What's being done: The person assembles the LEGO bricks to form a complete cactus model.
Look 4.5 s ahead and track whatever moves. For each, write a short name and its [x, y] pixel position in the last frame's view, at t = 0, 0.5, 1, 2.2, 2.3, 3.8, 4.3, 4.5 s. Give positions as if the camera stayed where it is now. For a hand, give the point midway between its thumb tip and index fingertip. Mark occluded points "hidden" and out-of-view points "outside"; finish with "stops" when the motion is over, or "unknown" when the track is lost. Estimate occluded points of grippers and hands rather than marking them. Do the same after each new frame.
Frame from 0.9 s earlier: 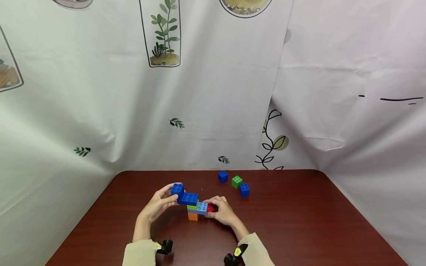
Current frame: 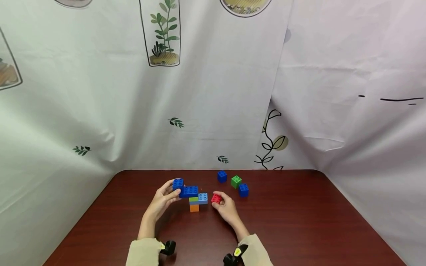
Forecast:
multicolored LEGO cactus assembly: [191, 195] [193, 195] [198, 197] [199, 197] stops
left hand: [175, 187] [177, 187] [183, 188] [184, 189] stops
right hand: [209, 200] [210, 195] [210, 196] [207, 197] [208, 197] [209, 197] [234, 186] [241, 187]

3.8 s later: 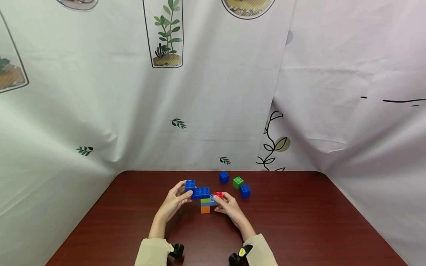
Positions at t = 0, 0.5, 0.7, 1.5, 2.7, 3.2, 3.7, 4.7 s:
blue square LEGO brick: [246, 191] [246, 191] [246, 191] [245, 192] [230, 191] [227, 191] stops
right hand: [211, 198] [236, 187] [243, 188] [244, 190] [226, 187] [223, 189] [221, 184] [222, 188]

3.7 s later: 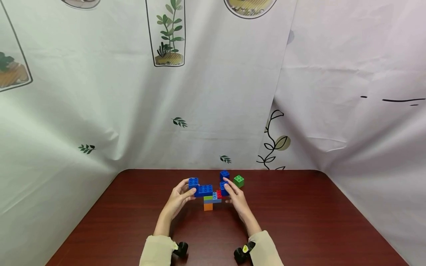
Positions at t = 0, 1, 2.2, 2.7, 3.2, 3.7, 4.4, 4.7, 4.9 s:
right hand: [223, 182] [223, 186] [225, 188] [235, 190] [241, 186] [238, 182] [240, 186] stops

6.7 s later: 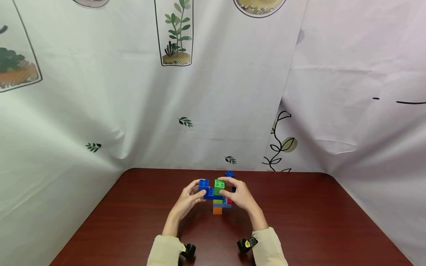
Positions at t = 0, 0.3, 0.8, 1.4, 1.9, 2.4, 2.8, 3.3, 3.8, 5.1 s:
right hand: [215, 187] [215, 187] [215, 188] [215, 188] [215, 189] [224, 179] [240, 181] [239, 190] [230, 181] [229, 177]

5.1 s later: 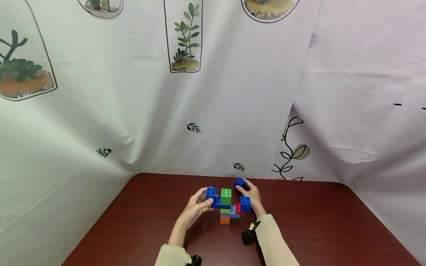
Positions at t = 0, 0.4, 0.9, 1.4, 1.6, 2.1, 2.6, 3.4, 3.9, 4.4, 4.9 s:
blue square LEGO brick: [246, 204] [246, 203] [246, 204] [246, 203] [246, 203] [246, 203] [247, 204] [249, 209] stops
blue square LEGO brick: [240, 183] [255, 186] [256, 193] [258, 184] [257, 184] [251, 181] [243, 180] [235, 185] [234, 187] stops
right hand: [238, 184] [255, 187] [254, 193] [253, 184] [252, 183] [246, 180] [238, 180] [230, 185] [228, 188] stops

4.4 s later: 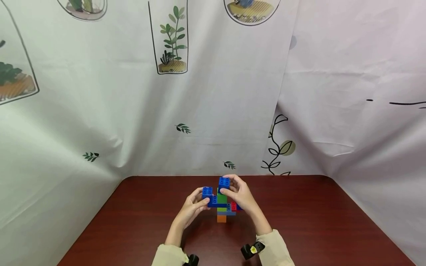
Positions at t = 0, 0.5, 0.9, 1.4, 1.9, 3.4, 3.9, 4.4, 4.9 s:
red LEGO brick: [234, 207] [234, 207] [233, 207] [234, 207] [234, 207] [236, 209] [238, 213] [241, 215] [241, 217]
blue square LEGO brick: [238, 208] [239, 208] [239, 208] [239, 208] [239, 208] [243, 208] [245, 207] [247, 209] [247, 210]
left hand: [206, 196] [206, 196] [206, 196] [206, 196] [206, 196] [208, 192] [211, 194] [214, 197] [214, 200]
right hand: [219, 186] [217, 187] [217, 187] [217, 187] [218, 187] [222, 183] [225, 181] stops

